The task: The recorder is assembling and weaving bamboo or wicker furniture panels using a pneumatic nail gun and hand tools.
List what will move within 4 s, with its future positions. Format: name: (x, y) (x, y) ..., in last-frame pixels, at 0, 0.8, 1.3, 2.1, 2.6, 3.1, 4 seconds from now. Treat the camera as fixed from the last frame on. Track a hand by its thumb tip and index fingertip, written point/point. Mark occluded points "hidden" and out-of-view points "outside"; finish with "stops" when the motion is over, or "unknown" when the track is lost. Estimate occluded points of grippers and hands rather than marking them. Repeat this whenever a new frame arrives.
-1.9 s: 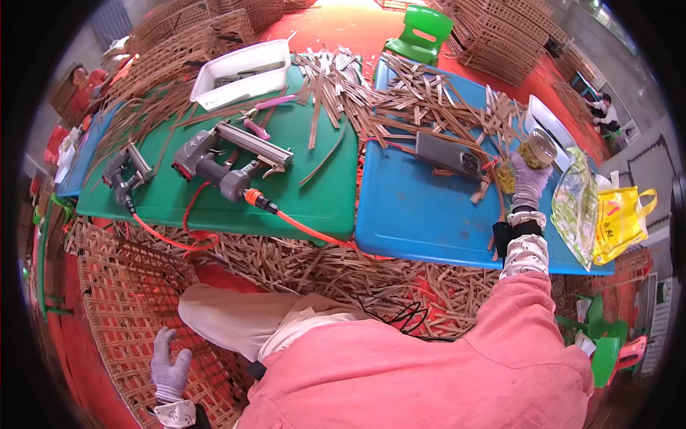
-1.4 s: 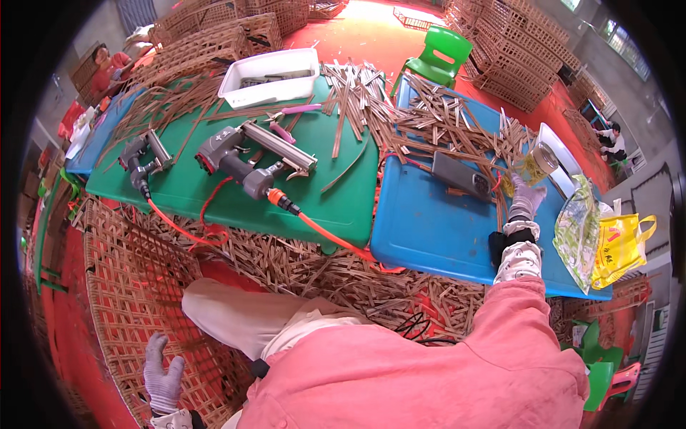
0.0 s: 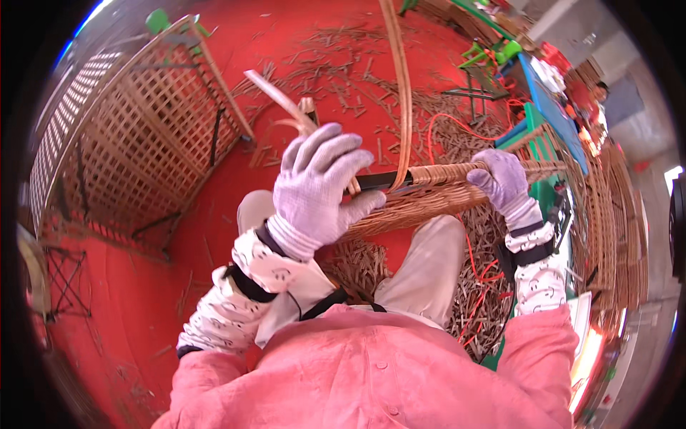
woven wicker panel with black metal frame: (429, 195) (421, 219) (419, 225) (372, 221) (381, 225) (415, 229) (410, 218)
long tan wicker binding strip: (402, 86) (383, 82) (411, 118) (419, 111) (440, 108) (467, 82) (363, 164)
left hand: (376, 197)/(367, 158) (375, 191)/(343, 162) (380, 210)/(357, 187) (386, 177)/(352, 160) (389, 197)/(360, 171) (395, 214)/(367, 195) (368, 230)/(377, 200)
right hand: (465, 177)/(475, 164) (453, 184)/(470, 172) (408, 164)/(392, 156) (442, 86)/(414, 102) (444, 134)/(461, 163) (473, 130)/(490, 170) (356, 139)/(356, 141)

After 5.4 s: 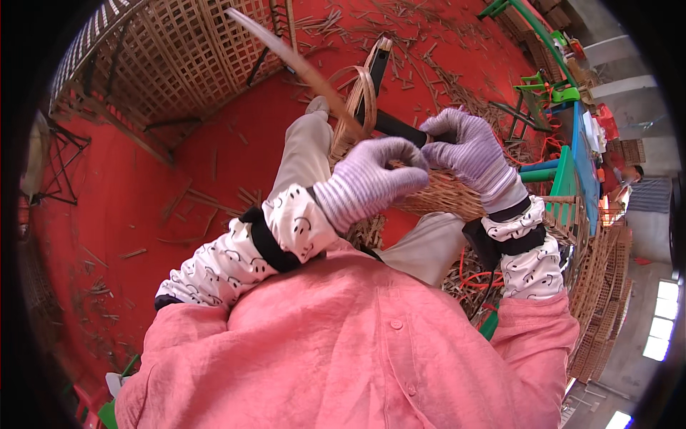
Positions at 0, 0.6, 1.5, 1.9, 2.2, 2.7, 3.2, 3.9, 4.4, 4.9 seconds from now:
woven wicker panel with black metal frame: (445, 191) (468, 198) (491, 201) (500, 204) (503, 205) (485, 204) (482, 204) (427, 188) (439, 197) (454, 197)
long tan wicker binding strip: (322, 88) (423, 144) (296, 116) (245, 112) (308, 131) (410, 174) (409, 143) (406, 148) (401, 159) (394, 161)
left hand: (424, 182)/(417, 173) (449, 119)/(449, 103) (427, 97)/(427, 85) (372, 180)/(374, 169) (382, 186)/(379, 175) (418, 195)/(404, 191) (416, 120)/(421, 111) (375, 207)/(375, 195) (408, 185)/(402, 186) (393, 106)/(408, 88)
right hand: (420, 154)/(421, 137) (409, 177)/(443, 140) (385, 154)/(390, 137) (382, 160)/(392, 147) (386, 154)/(398, 141) (404, 161)/(410, 146) (404, 170)/(431, 129) (403, 164)/(405, 142) (402, 168)/(401, 148) (380, 167)/(398, 150)

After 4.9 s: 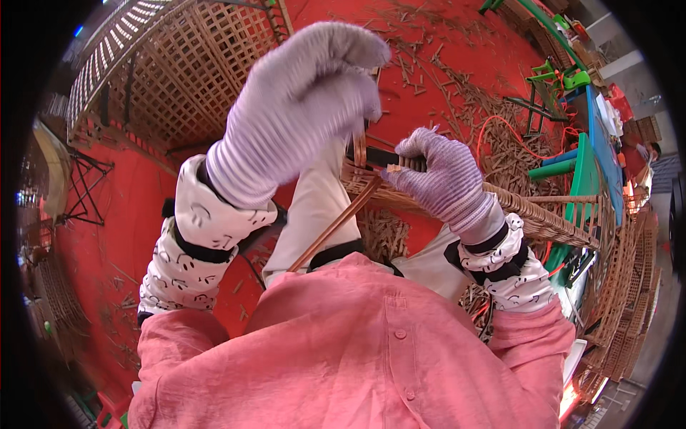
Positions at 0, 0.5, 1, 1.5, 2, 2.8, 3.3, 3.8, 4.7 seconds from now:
woven wicker panel with black metal frame: (461, 198) (454, 194) (470, 191) (499, 187) (496, 185) (468, 170) (472, 166) (475, 162) (489, 174)
large grey pneumatic nail gun: (544, 356) (544, 356) (544, 356) (544, 356) (540, 351) (576, 239) (547, 229) (550, 228) (556, 335)
long tan wicker binding strip: (397, 168) (399, 142) hidden hidden hidden hidden hidden hidden hidden
left hand: (372, 115)/(386, 95) (397, 148)/(396, 138) (392, 153)/(390, 150) (386, 135)/(386, 132) (411, 135)/(409, 132) (449, 163)/(440, 159) (440, 163)/(440, 162) (438, 169)/(440, 166) (424, 173)/(429, 139)
right hand: (383, 175)/(401, 157) (409, 190)/(423, 153) (450, 194)/(476, 181) (559, 244)/(571, 246) (524, 351)/(533, 352) (547, 309)/(557, 287) (524, 298)/(530, 275) (536, 290)/(540, 269) (537, 342)/(552, 336)

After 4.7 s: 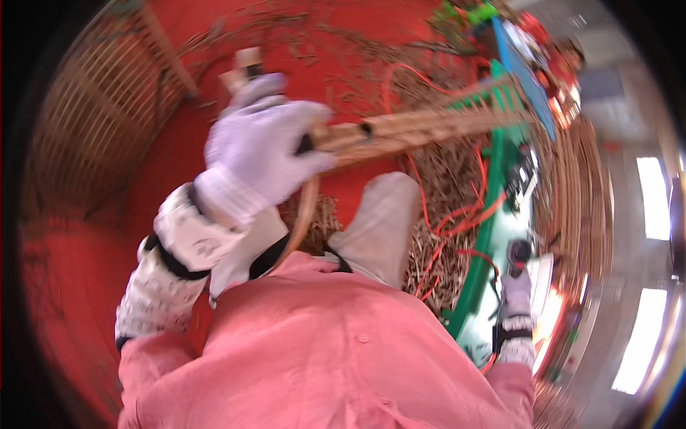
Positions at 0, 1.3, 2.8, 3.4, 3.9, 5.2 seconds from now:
woven wicker panel with black metal frame: (391, 134) (415, 143) (419, 139) (392, 142) (364, 145) (369, 152)
large grey pneumatic nail gun: (519, 263) (517, 277) stops
pink-handled snips: hidden (512, 316) (383, 125) (351, 114) (422, 96) hidden
left hand: (316, 155)/(311, 116) (279, 127)/(287, 99) (299, 129)/(305, 120) unknown
right hand: (501, 274)/(515, 263) (501, 319)/(508, 315) (385, 156)/(385, 114) (377, 143)/(371, 98) (423, 123)/(433, 97) (312, 170)/(296, 128)

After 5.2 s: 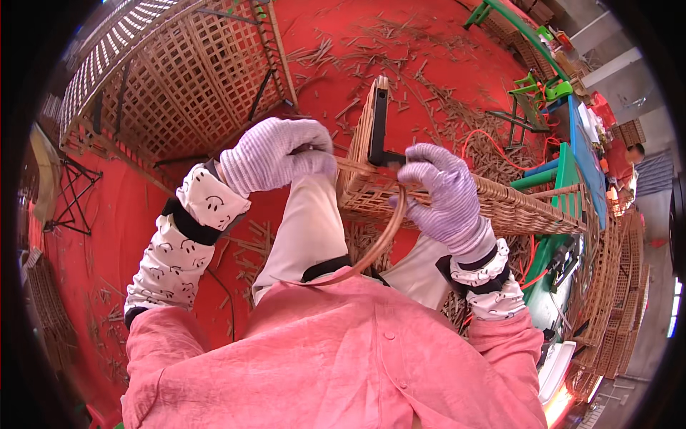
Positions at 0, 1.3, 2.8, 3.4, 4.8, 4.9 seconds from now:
woven wicker panel with black metal frame: (450, 198) (436, 204) (440, 152) (406, 153) (355, 166) (360, 164)
left hand: (332, 167)/(327, 152) (373, 117)/(374, 118) (422, 72)/(389, 58) (394, 49)/(375, 40) (374, 1)/outside (373, 4)/(374, 1)
right hand: (401, 200)/(401, 162) (489, 119)/(467, 120) (438, 198)/(429, 200) (361, 237)/(347, 241) (340, 237)/(333, 235) (341, 238)/(335, 237)

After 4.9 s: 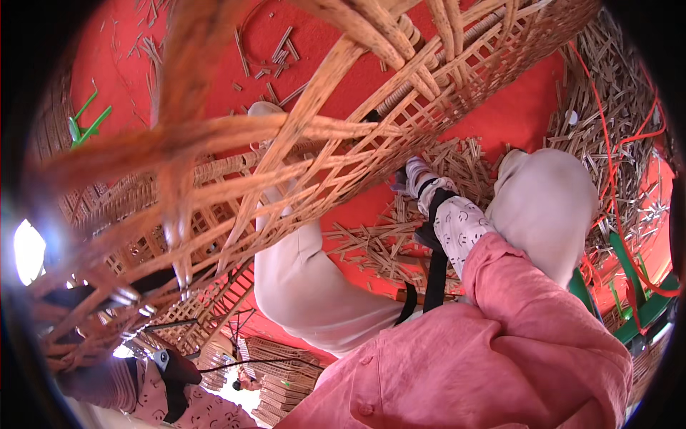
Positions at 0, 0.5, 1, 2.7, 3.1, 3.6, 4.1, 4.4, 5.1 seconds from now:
woven wicker panel with black metal frame: (311, 150) (288, 197) outside outside outside outside outside outside outside
right hand: (406, 157)/(399, 165) outside/(353, 403) outside outside outside (230, 387)/(231, 367) (251, 385)/(237, 361) outside outside

